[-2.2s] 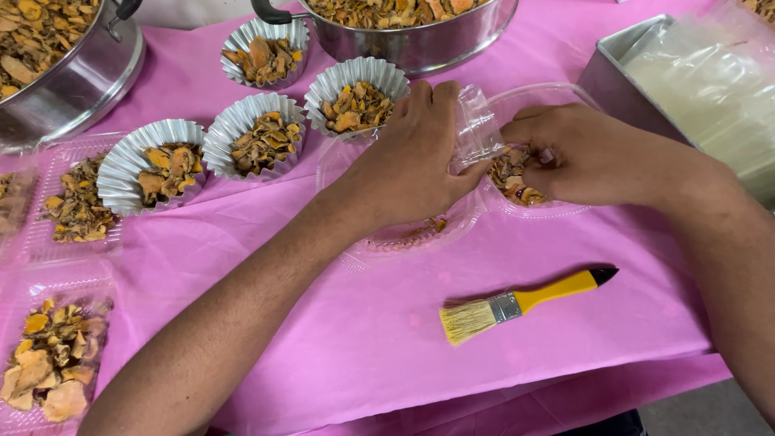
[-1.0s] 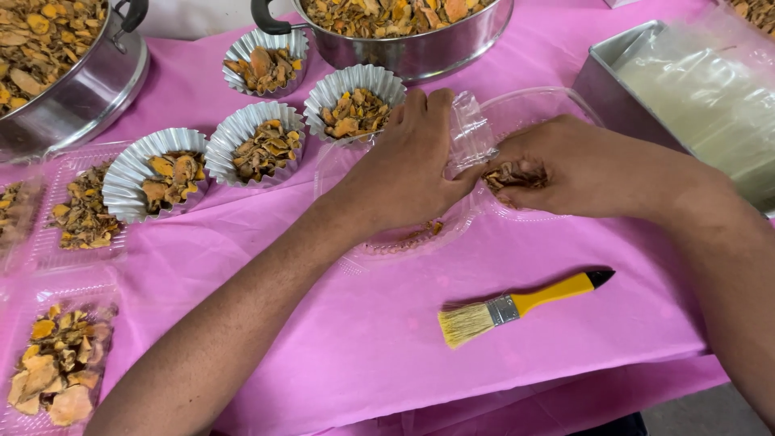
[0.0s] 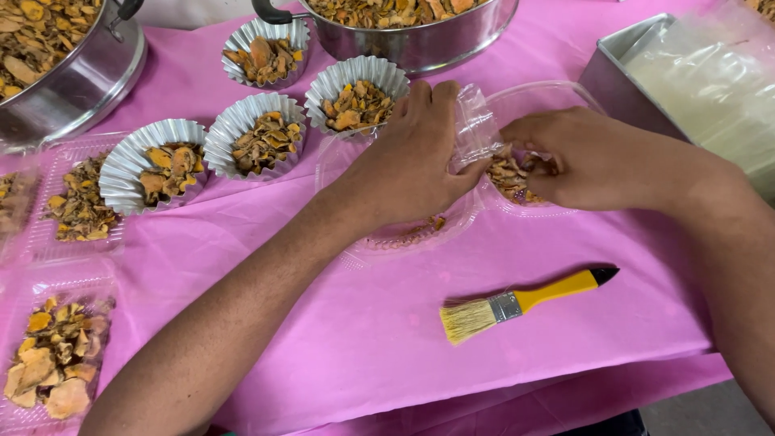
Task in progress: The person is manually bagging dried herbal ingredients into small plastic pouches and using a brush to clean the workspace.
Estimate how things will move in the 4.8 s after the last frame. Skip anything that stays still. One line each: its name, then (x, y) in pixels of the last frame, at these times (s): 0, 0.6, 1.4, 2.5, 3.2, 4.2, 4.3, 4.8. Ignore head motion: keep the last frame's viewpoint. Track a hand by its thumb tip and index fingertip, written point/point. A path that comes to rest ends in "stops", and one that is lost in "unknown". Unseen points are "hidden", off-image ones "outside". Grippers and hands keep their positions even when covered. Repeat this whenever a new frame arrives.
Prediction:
small clear plastic pouch: (473, 128) (473, 129) (473, 127) (505, 131) (502, 129) (494, 124) (494, 124) (498, 133)
handful of dried herb slices: (512, 173) (515, 171) (525, 157) (548, 68) (545, 71) (528, 89) (527, 90) (512, 114)
left hand: (489, 170)/(461, 108) (488, 171)/(461, 107) (492, 170)/(463, 103) (532, 163)/(491, 138) (534, 162)/(491, 136) (519, 155)/(485, 125) (518, 155)/(483, 128) (515, 166)/(487, 132)
right hand: (531, 177)/(506, 164) (501, 189)/(510, 187) (524, 172)/(499, 184) (516, 70)/(519, 63) (516, 73)/(517, 67) (515, 91)/(497, 96) (515, 96)/(499, 107) (537, 111)/(499, 129)

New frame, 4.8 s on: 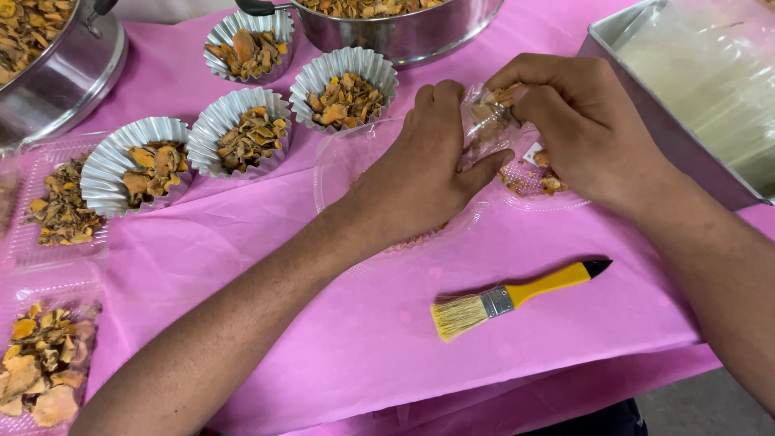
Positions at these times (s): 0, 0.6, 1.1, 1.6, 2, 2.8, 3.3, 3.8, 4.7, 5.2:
small clear plastic pouch: (487, 121) (485, 124) (481, 115) (470, 110) (469, 110) (472, 107) (471, 115) (484, 124) (472, 131) (471, 132)
clear plastic clamshell container: (471, 166) (471, 166) (471, 166) (471, 166) (471, 166) (471, 166) (471, 166) (471, 166) (447, 161) (448, 159)
handful of dried herb slices: (500, 102) (495, 107) (482, 117) (469, 113) hidden hidden (465, 128) (466, 146) (456, 153) (457, 153)
left hand: (504, 156)/(475, 121) (503, 157)/(476, 125) (510, 149)/(477, 118) (512, 135)/(471, 78) (513, 131)/(474, 76) (509, 148)/(465, 111) (496, 156)/(459, 122) (491, 170)/(460, 127) (486, 184)/(450, 133) (484, 178)/(447, 132)
right hand: (526, 97)/(487, 117) (522, 105)/(503, 111) (512, 86)/(496, 105) (517, 74)/(487, 105) (512, 84)/(470, 114) (498, 95)/(466, 142) (556, 68)/(514, 70) (559, 127)/(529, 130) (548, 131)/(518, 127) (543, 137)/(520, 137)

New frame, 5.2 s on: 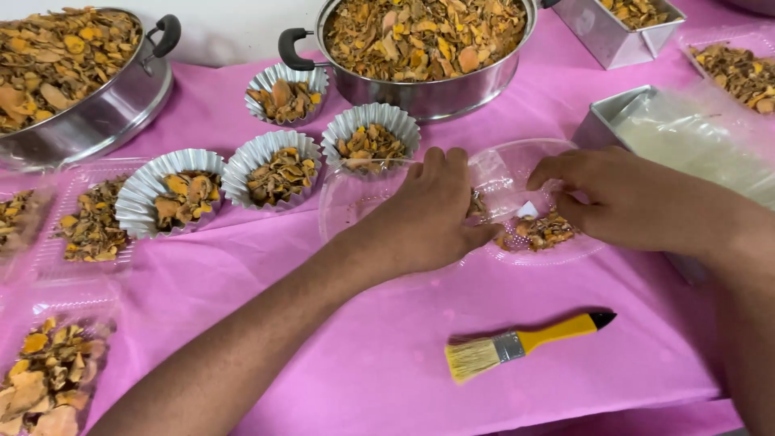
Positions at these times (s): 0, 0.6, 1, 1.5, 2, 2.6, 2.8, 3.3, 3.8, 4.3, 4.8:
small clear plastic pouch: (490, 188) (498, 188) (496, 189) (496, 189) (495, 189) (505, 192) (509, 193) (506, 190) (496, 195) (492, 192) (490, 188)
clear plastic clamshell container: (472, 211) (482, 211) (482, 211) (482, 211) (482, 211) (482, 211) (482, 211) (489, 216) (478, 216) stops
handful of dried herb slices: (477, 205) (483, 206) (481, 207) (481, 206) (481, 207) (489, 210) (493, 211) hidden hidden hidden hidden
pinch of dried herb slices: (545, 229) (545, 229) (545, 229) (523, 238) (523, 243) (570, 172) (538, 176) (503, 193) (492, 206) hidden hidden
left hand: (501, 229)/(468, 185) (505, 232)/(471, 191) (510, 234)/(471, 189) (510, 236)/(472, 186) (510, 236)/(470, 189) (507, 232)/(481, 197) (509, 234)/(484, 200) (516, 230)/(482, 197) (506, 234)/(468, 192) (505, 237)/(470, 195) (504, 235)/(467, 185)
right hand: (554, 196)/(531, 194) (575, 226)/(534, 217) (560, 240)/(515, 226) (548, 253)/(495, 233) (526, 256)/(497, 252) (570, 179)/(560, 171) (546, 185)/(528, 178) (530, 182)/(523, 178) (543, 225)/(553, 226) (546, 209)/(548, 214) (538, 221)/(519, 206)

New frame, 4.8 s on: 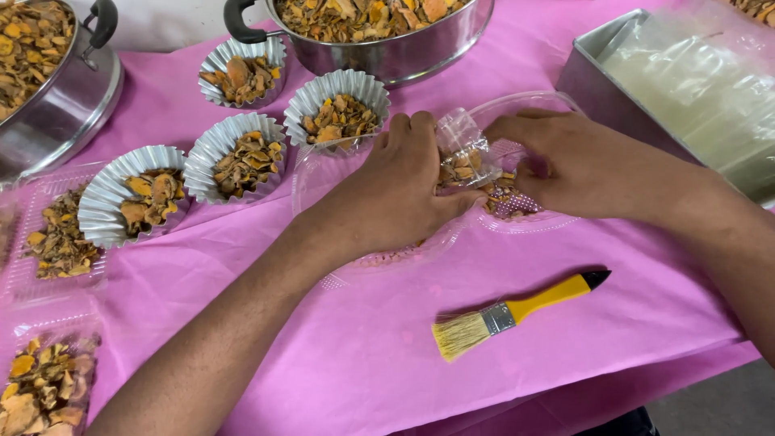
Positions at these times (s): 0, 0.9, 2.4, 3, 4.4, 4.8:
small clear plastic pouch: (463, 151) (461, 150) (463, 153) (462, 143) (477, 131) (475, 132)
pinch of dried herb pieces: (499, 191) (499, 191) (506, 189) (519, 158) (508, 119) (478, 140)
left hand: (482, 201)/(439, 151) (482, 200)/(433, 130) (483, 200)/(438, 144) (476, 193)/(437, 153) (502, 171)/(461, 147) (508, 175)/(459, 151)
right hand: (521, 181)/(500, 166) (517, 175)/(483, 185) (492, 205)/(527, 205) (509, 170)/(502, 172) (531, 103)/(487, 100) (542, 122)/(498, 122)

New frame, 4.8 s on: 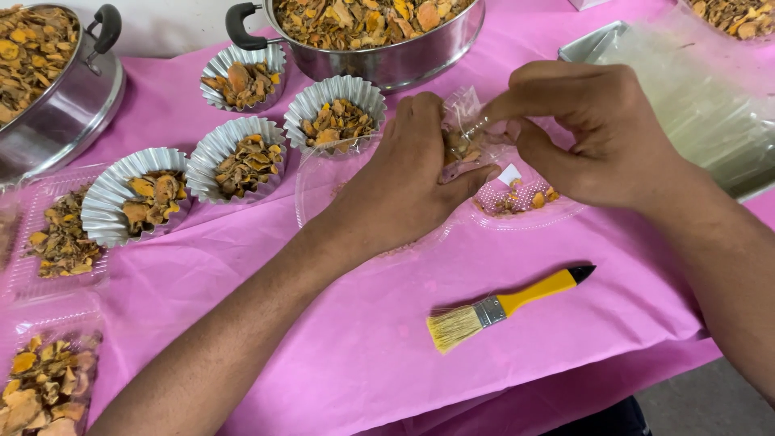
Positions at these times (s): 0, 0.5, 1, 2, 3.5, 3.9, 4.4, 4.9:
small clear plastic pouch: (464, 133) (460, 129) (462, 132) (455, 148) stops
pinch of dried herb crumbs: (530, 200) (530, 200) (530, 200) (530, 200) (530, 200) (530, 200) (530, 200) (514, 215)
left hand: (495, 173)/(449, 151) (489, 166)/(444, 145) (494, 179)/(453, 136) (469, 191)/(438, 137) (474, 193)/(444, 144) (474, 195)/(443, 146) (473, 198)/(442, 149) (473, 197)/(445, 155)
right hand: (525, 123)/(485, 124) (510, 127)/(510, 126) (508, 131)/(482, 132) (550, 167)/(538, 170) (554, 184)/(534, 192) (541, 202)/(517, 206) (541, 201)/(483, 195) (525, 231)/(482, 220)

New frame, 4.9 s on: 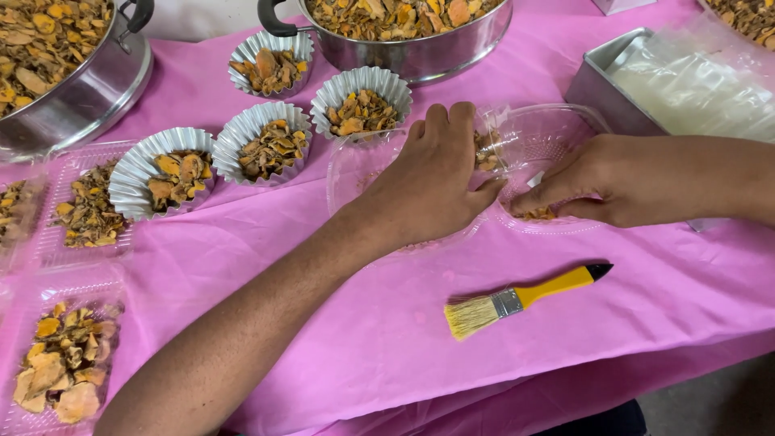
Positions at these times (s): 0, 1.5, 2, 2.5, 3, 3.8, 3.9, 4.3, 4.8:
small clear plastic pouch: (490, 143) (494, 138) (508, 145) (505, 128) (496, 138) (493, 137) (496, 139) (491, 138) (491, 113)
pinch of dried herb crumbs: (536, 212) (581, 173) (527, 120) (511, 127) (494, 146) hidden hidden hidden hidden
left hand: (503, 189)/(478, 146) (513, 180)/(478, 144) (529, 182)/(493, 157) (526, 166)/(486, 142) (508, 177)/(475, 147) (502, 180)/(471, 147) (502, 181)/(471, 149) (504, 177)/(468, 145) (523, 147)/(472, 119)
right hand: (551, 227)/(507, 214) (589, 186)/(558, 176) (530, 135)/(513, 130) (536, 114)/(535, 114) (595, 189)/(552, 180) (550, 216)/(539, 228) (551, 214)/(554, 228) (562, 183)/(556, 190) (557, 137)/(512, 110)

